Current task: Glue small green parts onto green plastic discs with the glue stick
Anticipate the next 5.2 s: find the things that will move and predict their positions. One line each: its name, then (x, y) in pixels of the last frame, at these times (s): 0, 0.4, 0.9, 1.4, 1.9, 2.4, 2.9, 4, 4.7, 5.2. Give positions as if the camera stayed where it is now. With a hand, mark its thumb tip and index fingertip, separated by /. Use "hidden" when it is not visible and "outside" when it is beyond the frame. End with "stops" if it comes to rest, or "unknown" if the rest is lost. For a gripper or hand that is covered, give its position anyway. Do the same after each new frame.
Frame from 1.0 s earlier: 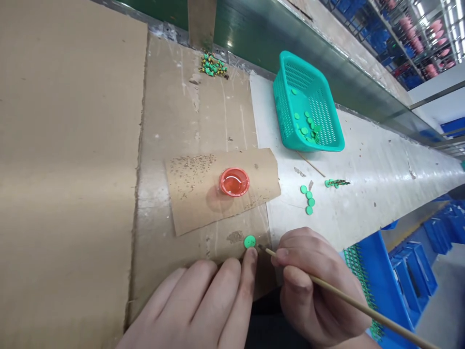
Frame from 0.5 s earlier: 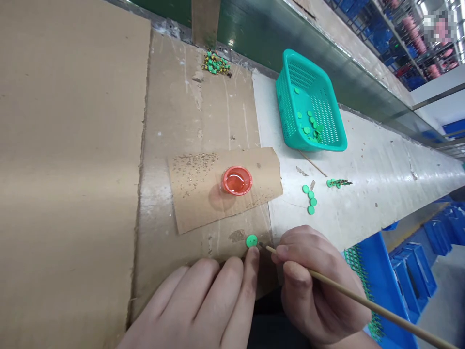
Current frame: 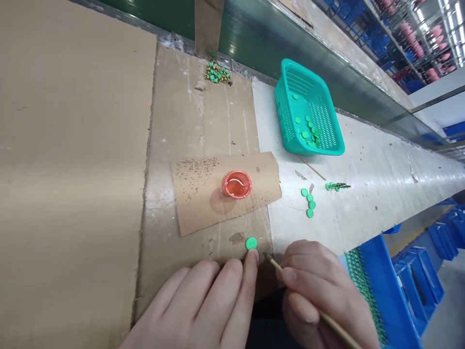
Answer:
wooden glue stick with metal tip: (318, 310) (338, 271) (276, 293) (330, 284) (267, 242) (318, 240) (334, 247) (327, 246) (357, 284) (337, 234)
green plastic disc: (251, 243) (253, 249) (249, 270) (251, 256) stops
small green and gold figure: hidden hidden hidden (257, 309) (155, 313) (238, 301) hidden (298, 277) outside (255, 263)
left hand: (232, 287)/(252, 258) (239, 300)/(259, 265) (178, 334)/(200, 312) (249, 312)/(259, 307) (130, 343)/(106, 320) (234, 315)/(232, 298) (242, 282)/(253, 269) (256, 290)/(287, 281) outside (244, 273)/(258, 273)
right hand: (294, 293)/(280, 278) (315, 253)/(315, 226) (273, 269)/(275, 295) (327, 280)/(333, 302) (265, 266)/(248, 264) (308, 267)/(293, 274) (322, 254)/(323, 261) (317, 273)/(316, 287) (388, 344)/(327, 334) (329, 246)/(316, 252)

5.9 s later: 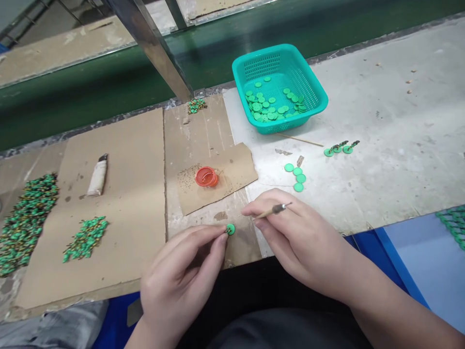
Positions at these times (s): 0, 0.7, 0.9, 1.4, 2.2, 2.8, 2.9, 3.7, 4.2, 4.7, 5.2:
wooden glue stick with metal tip: (270, 212) (239, 216) (237, 221) (225, 244) (238, 237) (234, 222) (262, 207) (237, 223) (217, 236) (281, 205) (275, 213)
green plastic disc: (230, 229) (231, 232) hidden hidden hidden hidden (231, 230) (232, 237) (227, 250) (219, 266) (192, 332)
small green and gold figure: (228, 231) (229, 234) hidden hidden hidden hidden (228, 233) hidden hidden (203, 270) (163, 341)
left hand: (219, 239)/(226, 235) (219, 243)/(228, 236) (219, 242)/(229, 235) (217, 245)/(227, 241) (219, 241)/(228, 239) (218, 240)/(226, 237) (220, 240)/(227, 237) (220, 245)/(229, 242) (217, 244)/(224, 246) (204, 266)/(203, 265) unknown
right hand: (259, 222)/(241, 218) (240, 232)/(226, 241) (240, 233)/(224, 243) (234, 240)/(223, 254) (241, 240)/(222, 249) (238, 235)/(227, 250) (244, 225)/(237, 234) (236, 237)/(223, 250) (230, 237)/(219, 253) (262, 225)/(258, 231) (257, 229)/(252, 234)

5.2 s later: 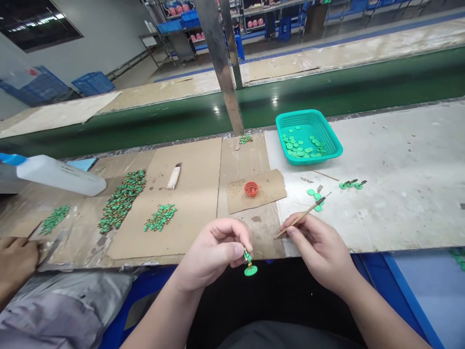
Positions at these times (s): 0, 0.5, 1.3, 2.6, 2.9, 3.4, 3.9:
wooden glue stick with metal tip: (302, 216) (301, 217) (269, 218) (271, 222) (269, 222) (261, 228) (385, 253)
green plastic disc: (251, 270) (261, 236) (262, 234) (263, 234) (263, 235) (293, 224) (327, 213)
small green and gold figure: (248, 257) (260, 234) (260, 234) (260, 234) (260, 235) (291, 224) (328, 210)
left hand: (255, 248)/(244, 256) (255, 234)/(259, 238) (252, 236)/(259, 237) (252, 235)/(258, 237) (251, 235)/(259, 236) (251, 234)/(257, 236) (311, 207)/(312, 212)
right hand: (288, 225)/(283, 229) (289, 227)/(284, 231) (267, 229)/(260, 237) (269, 229)/(262, 236) (267, 231)/(260, 236) (265, 232)/(260, 242) (360, 256)/(354, 254)

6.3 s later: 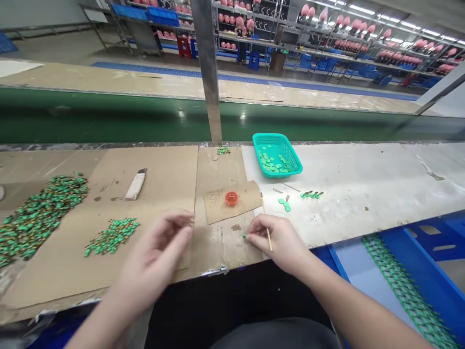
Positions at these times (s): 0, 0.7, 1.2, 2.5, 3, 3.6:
wooden glue stick with metal tip: (267, 231) (236, 234) (268, 228) (252, 189) (251, 189) (255, 222)
green plastic disc: (246, 237) (219, 233) (245, 235) stops
right hand: (250, 236)/(250, 239) (225, 239)/(217, 250) (254, 237)/(249, 237) (233, 191)/(231, 200) (234, 191)/(230, 201) (248, 219)/(247, 223)

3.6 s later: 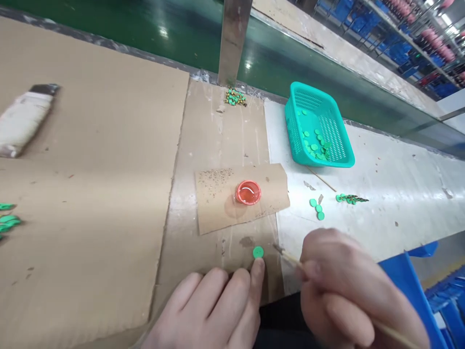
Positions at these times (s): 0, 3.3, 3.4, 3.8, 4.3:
wooden glue stick with metal tip: (349, 302) (334, 312) (330, 312) (330, 308) (333, 310)
right hand: (321, 280)/(307, 280) (319, 303)/(303, 286) (306, 303)/(291, 288) (305, 298)/(284, 283) (313, 305)/(296, 281)

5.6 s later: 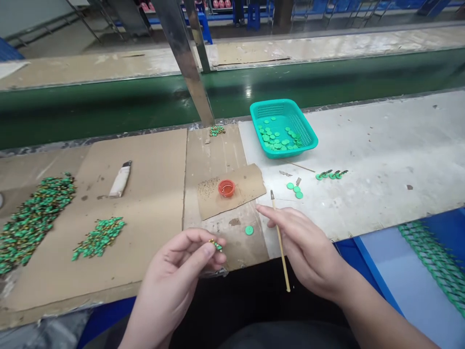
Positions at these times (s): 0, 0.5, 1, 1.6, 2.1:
wooden glue stick with metal tip: (280, 242) (281, 277) (298, 264) (276, 222) (280, 213)
small green and gold figure: (217, 246) (234, 247) (253, 247) (231, 235) (246, 227)
left hand: (218, 242)/(214, 245) (260, 255)/(244, 258) (243, 254)/(245, 252) (228, 234)/(226, 239) (240, 229)/(244, 229)
right hand: (285, 231)/(259, 209) (250, 259)/(263, 250) (263, 237)/(276, 237) (281, 221)/(267, 216) (277, 223)/(273, 212)

